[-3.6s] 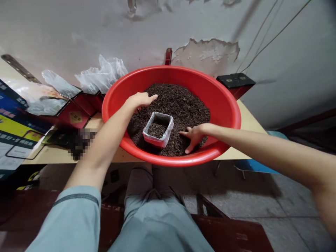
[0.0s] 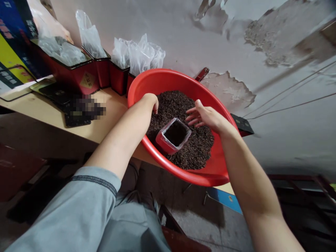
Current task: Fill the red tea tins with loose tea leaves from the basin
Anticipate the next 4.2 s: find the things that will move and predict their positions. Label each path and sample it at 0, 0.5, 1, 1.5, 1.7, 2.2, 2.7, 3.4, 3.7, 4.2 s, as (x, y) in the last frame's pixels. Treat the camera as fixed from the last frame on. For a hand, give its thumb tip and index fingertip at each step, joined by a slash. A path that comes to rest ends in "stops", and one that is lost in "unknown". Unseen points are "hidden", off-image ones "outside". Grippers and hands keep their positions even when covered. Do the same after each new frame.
left hand: (158, 117)/(152, 116) (159, 117)/(155, 117) (164, 118)/(160, 116) (163, 118)/(160, 115) (165, 119)/(161, 115) (165, 121)/(162, 118) (165, 122)/(160, 117) (166, 121)/(159, 116) stops
right hand: (193, 102)/(184, 115) (185, 104)/(194, 101) (182, 109)/(187, 106) (182, 110)/(187, 107) (182, 112)/(187, 109) (181, 112)/(186, 111) (182, 113)/(187, 110) (191, 113)/(191, 105) (173, 136)/(170, 122) (176, 128)/(171, 124)

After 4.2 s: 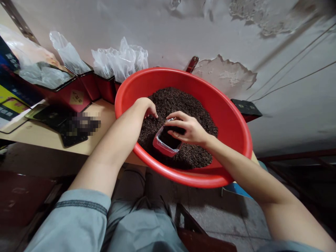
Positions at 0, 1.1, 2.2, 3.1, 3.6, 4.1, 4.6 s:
left hand: (162, 122)/(153, 117) (160, 121)/(154, 117) (158, 120)/(155, 115) (158, 120)/(155, 115) (156, 118)/(152, 114) stops
right hand: (169, 130)/(164, 127) (180, 145)/(170, 142) (181, 110)/(185, 108) (189, 103)/(186, 102) (161, 136)/(158, 131) (167, 129)/(160, 130) (160, 130)/(156, 126)

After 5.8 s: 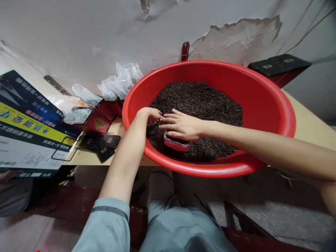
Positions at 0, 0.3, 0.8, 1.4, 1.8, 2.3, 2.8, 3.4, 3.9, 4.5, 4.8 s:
right hand: (166, 134)/(158, 126) (166, 134)/(158, 123) (166, 131)/(163, 125) (157, 134)/(156, 120) (162, 130)/(157, 121) (164, 138)/(154, 123) (168, 121)/(162, 102) (203, 110)/(202, 107) (188, 111)/(181, 110) (188, 115)/(181, 115) (187, 115)/(180, 115)

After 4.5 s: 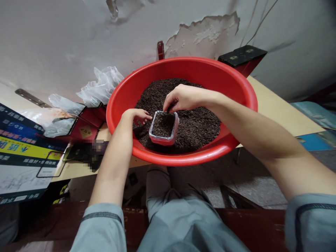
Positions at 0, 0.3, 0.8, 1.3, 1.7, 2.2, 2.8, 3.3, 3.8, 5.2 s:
left hand: (153, 120)/(151, 118) (154, 121)/(151, 118) (153, 120)/(151, 119) (153, 119)/(151, 118) (153, 120)/(152, 118) (154, 120)/(152, 119) (155, 121)/(153, 120) (154, 121)/(152, 121) (154, 121)/(152, 121) (160, 119)/(163, 113)
right hand: (169, 111)/(163, 113) (167, 111)/(162, 113) (169, 111)/(162, 115) (169, 110)/(164, 114) (168, 114)/(166, 120) (168, 115)/(165, 122) (166, 118)/(161, 122) (169, 118)/(165, 124) (171, 118)/(169, 123) (159, 116)/(166, 119)

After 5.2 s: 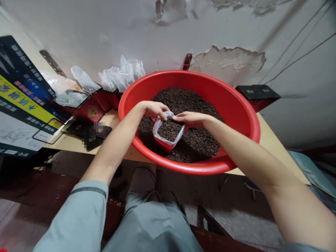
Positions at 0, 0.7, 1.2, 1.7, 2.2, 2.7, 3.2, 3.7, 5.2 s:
clear plastic liner bag: (169, 127) (170, 123) (172, 121) (171, 119) (166, 120) (168, 118) (168, 118) (170, 119) (165, 128)
left hand: (168, 121)/(172, 117) (157, 128)/(156, 125) (165, 135)/(167, 133) (166, 140)/(149, 104) (160, 140)/(140, 103) (163, 142)/(148, 102) (161, 138)/(154, 105) (159, 132)/(156, 99) (166, 141)/(165, 123)
right hand: (168, 118)/(173, 124) (172, 112)/(175, 108) (174, 109)/(172, 105) (182, 128)/(169, 117) (174, 139)/(158, 120) (177, 134)/(173, 114) (172, 140)/(163, 125) (170, 137)/(165, 117) (168, 126)/(167, 130)

